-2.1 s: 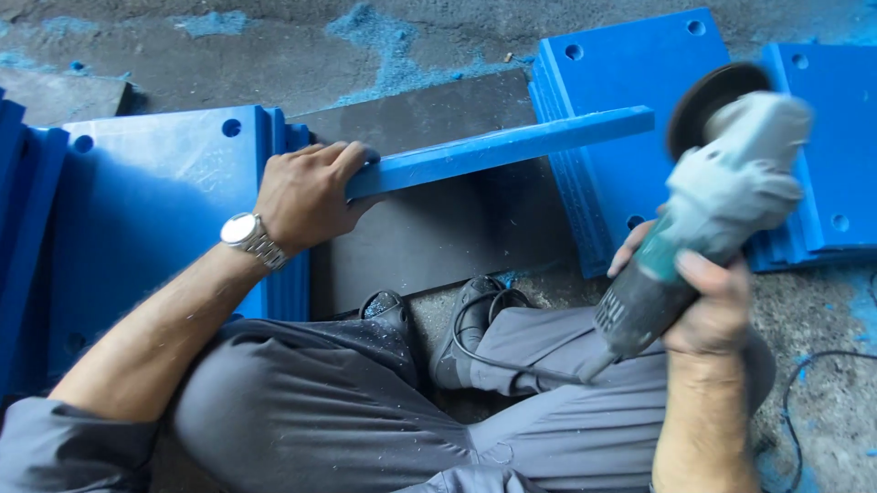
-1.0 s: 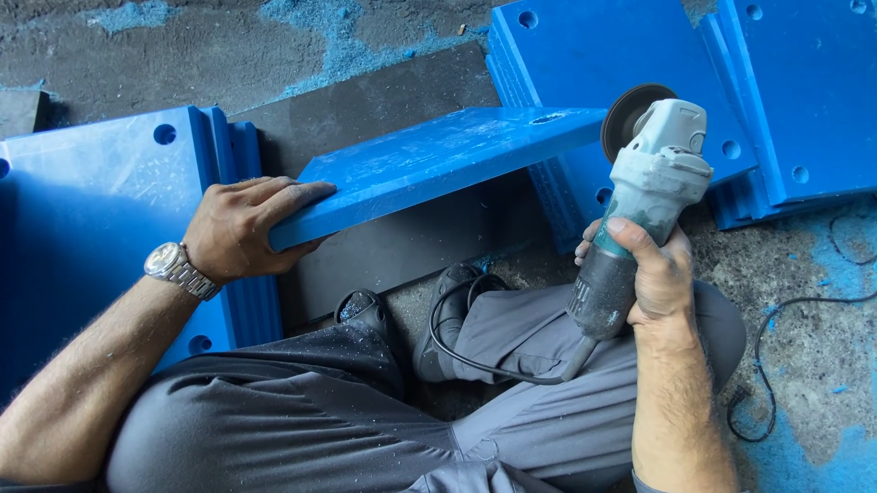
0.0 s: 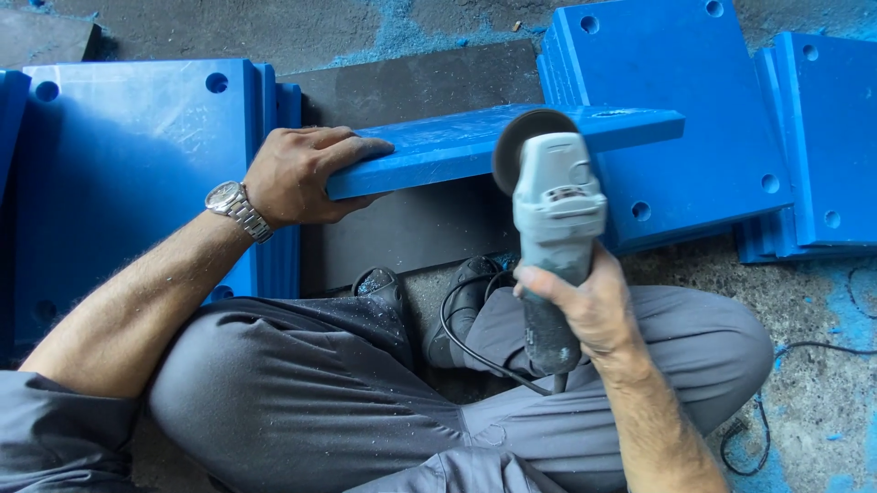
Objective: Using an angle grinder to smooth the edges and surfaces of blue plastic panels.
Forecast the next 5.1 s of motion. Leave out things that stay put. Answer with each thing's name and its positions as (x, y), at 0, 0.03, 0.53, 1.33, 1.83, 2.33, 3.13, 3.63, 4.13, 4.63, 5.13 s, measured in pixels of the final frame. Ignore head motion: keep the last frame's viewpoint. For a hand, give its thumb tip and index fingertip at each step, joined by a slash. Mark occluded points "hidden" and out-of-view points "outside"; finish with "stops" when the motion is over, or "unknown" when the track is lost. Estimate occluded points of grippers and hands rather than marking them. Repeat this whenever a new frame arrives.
corded angle grinder: (555, 226) (565, 226) (498, 240) (471, 232) (410, 249) (410, 262) (447, 271) (748, 213) (764, 112) (693, 135) (680, 142)
blue plastic panel with four holes: (486, 144) (484, 143) (498, 136) (514, 131) (507, 133) (503, 134) (500, 137) (497, 142) (482, 73) (465, 50) (465, 48)
left hand: (367, 196)/(385, 140) (367, 195)/(385, 140) (371, 194)/(387, 143) (365, 189)/(377, 135) (369, 192)/(374, 136) (370, 191)/(375, 134) (351, 187)/(372, 141) (351, 186)/(374, 140) (340, 101)/(309, 55) (309, 56)/outside (319, 55)/outside
right hand: (531, 275)/(540, 244) (534, 273)/(543, 242) (474, 289)/(489, 253) (440, 286)/(462, 247) (386, 305)/(414, 249) (389, 321)/(413, 266) (431, 304)/(436, 275) (767, 204)/(718, 200) (715, 143)/(778, 117) (667, 194)/(724, 149) (650, 203)/(707, 151)

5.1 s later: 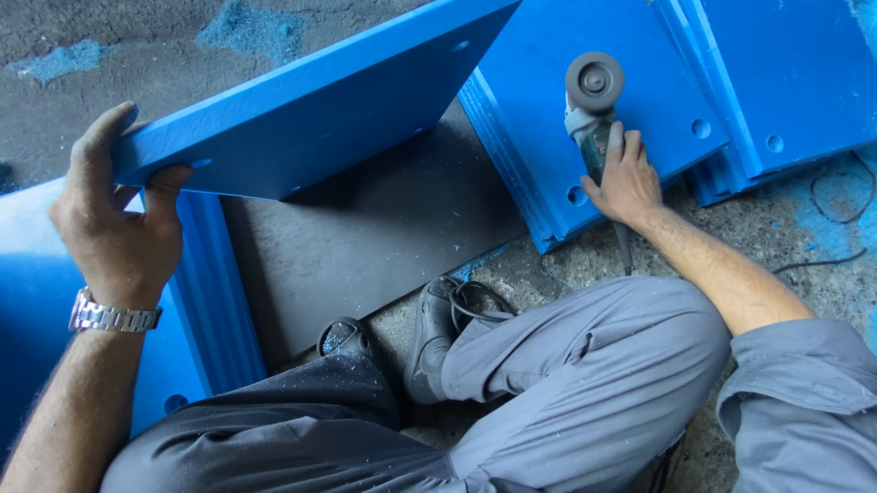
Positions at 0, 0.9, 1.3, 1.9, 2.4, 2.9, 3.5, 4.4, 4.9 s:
blue plastic panel with four holes: (336, 110) (390, 95) (446, 137) (425, 192) (377, 162) (220, 227) (173, 279) (128, 306) (101, 276)
left hand: (182, 162)/(126, 118) (198, 167)/(131, 126) (263, 248)/(230, 213) (286, 237)/(319, 237) (250, 250)/(232, 220) (59, 357)/(46, 321) (53, 391)/(29, 373) (228, 320)/(185, 287) (217, 325)/(176, 288)
right hand: (586, 184)/(622, 123) (546, 44)/(559, 12) (575, 55)/(546, 73) (555, 141)/(546, 118) (533, 156)/(507, 125) (349, 234)/(333, 218) (291, 351)/(295, 330) (279, 397)/(263, 385) (281, 363)/(290, 346)

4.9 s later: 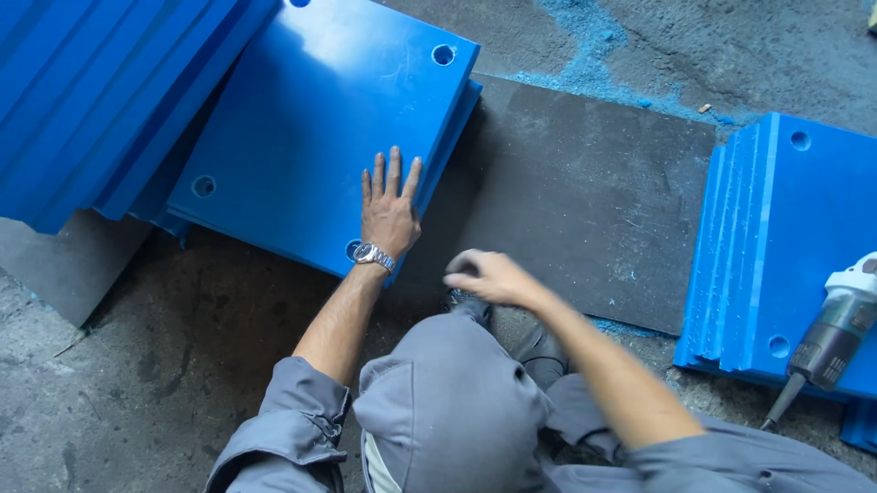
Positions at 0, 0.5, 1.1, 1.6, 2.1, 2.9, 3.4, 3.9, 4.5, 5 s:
corded angle grinder: (840, 322) (840, 322) (840, 322) outside (834, 478) outside outside outside stops
blue plastic panel with four holes: (829, 240) (829, 240) (829, 240) (829, 240) (829, 240) (829, 240) (829, 240) (829, 240) (740, 284) (713, 273)
left hand: (410, 209)/(417, 160) (636, 207)/(645, 196) (666, 272)/(649, 256) (651, 286)/(653, 265) (633, 284)/(632, 260) (635, 288)/(628, 265) (632, 288)/(624, 266) (627, 293)/(619, 269) (720, 329)/(680, 282) (675, 331)/(657, 275)
right hand: (449, 281)/(454, 271) (783, 346)/(803, 308) (779, 345)/(803, 321) (835, 348)/(876, 368) (776, 458)/(782, 476) (703, 458)/outside (713, 471)/outside (745, 371)/(787, 378) (745, 397)/(763, 397) (799, 451)/(774, 436)

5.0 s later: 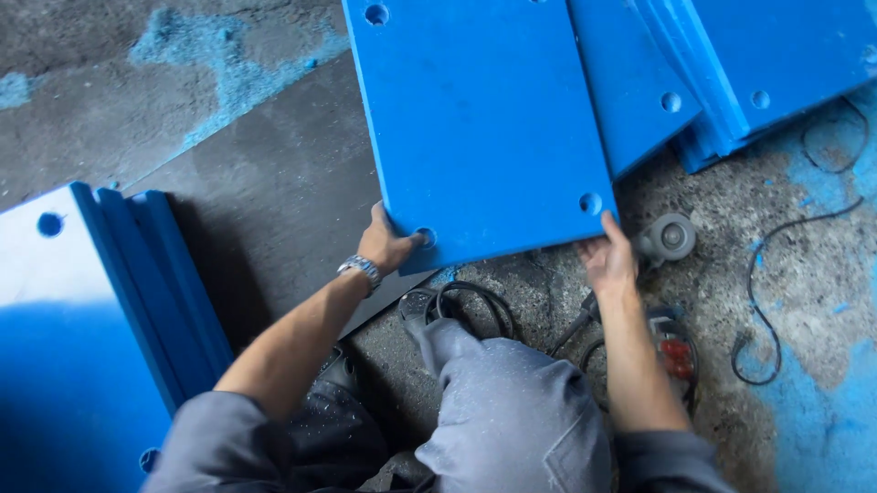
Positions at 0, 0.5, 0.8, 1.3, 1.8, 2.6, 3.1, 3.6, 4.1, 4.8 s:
corded angle grinder: (647, 253) (647, 253) (647, 253) (647, 253) (647, 253) (632, 238) (640, 233) (684, 146) (578, 65) (464, 266)
blue plastic panel with four holes: (480, 116) (331, 197) (299, 250) (240, 238) (214, 208) (230, 162) (261, 157) (198, 206) (198, 181) (216, 253)
left hand: (424, 237)/(383, 202) (280, 307)/(256, 295) (263, 342)/(271, 330) (133, 280)/(154, 309) (271, 218)/(212, 177) (242, 183)/(161, 160) (253, 188)/(177, 159) (236, 214)/(190, 181) (217, 189)/(165, 139) (228, 245)/(207, 220)
right hand: (607, 214)/(599, 210) (527, 243)/(515, 217) (473, 230)/(480, 210) (457, 151)/(452, 158) (459, 160)/(428, 182) (587, 239)/(641, 256) (593, 248)/(634, 260) (640, 199)/(648, 147) (661, 79)/(556, 42) (474, 290)/(499, 197)

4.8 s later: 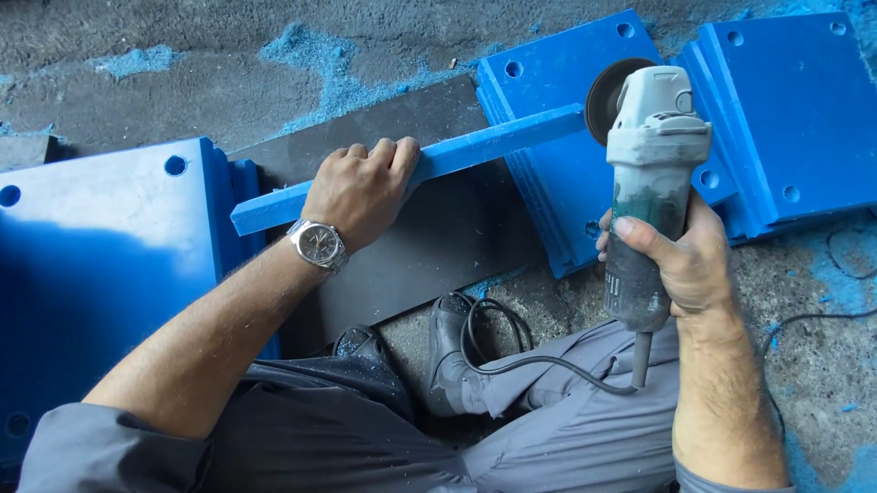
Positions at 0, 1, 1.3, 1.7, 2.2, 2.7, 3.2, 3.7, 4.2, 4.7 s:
corded angle grinder: (650, 185) (573, 202) (608, 192) (559, 195) (498, 203) (444, 218) (363, 242) (350, 262) (316, 279) (344, 293)
blue plastic panel with four holes: (432, 160) (430, 156) (438, 151) (428, 141) (427, 144) (407, 145) (453, 127) (465, 126) (457, 129) (473, 126)
left hand: (401, 172)/(399, 148) (402, 165)/(402, 135) (401, 161)/(404, 132) (364, 179)/(341, 136) (334, 197)/(293, 159) (330, 191)/(296, 156) (328, 191)/(297, 162) (327, 190)/(294, 162) (331, 191)/(299, 164) (331, 197)/(302, 161)
right hand: (621, 224)/(634, 178) (560, 248)/(564, 205) (591, 224)/(595, 192) (555, 226)/(557, 192) (502, 234)/(513, 199) (455, 259)/(469, 218) (399, 280)/(420, 228) (394, 292)/(418, 242) (374, 301)/(401, 249) (398, 310)/(418, 257)

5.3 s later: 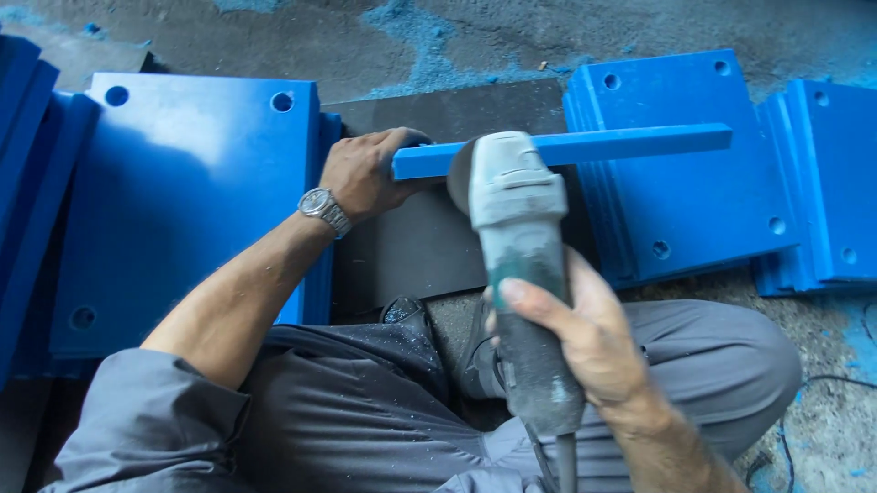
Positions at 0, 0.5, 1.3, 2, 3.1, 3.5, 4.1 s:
corded angle grinder: (518, 267) (781, 239) (838, 230) (786, 243) (692, 180) (684, 177) (696, 174)
blue plastic panel with four holes: (562, 148) (556, 156) (552, 135) (510, 108) (522, 98) (526, 102) (485, 68)
left hand: (427, 181)/(414, 145) (433, 190)/(423, 151) (434, 166)/(422, 111) (658, 83)/(678, 46) (662, 69)/(690, 43) (666, 74)/(697, 42) (633, 78)/(629, 34)
right hand: (514, 287)/(509, 258) (784, 237)/(749, 226) (849, 218)/(805, 211) (794, 241)/(751, 230) (670, 237)/(703, 187) (659, 229)/(690, 182) (651, 228)/(655, 202)

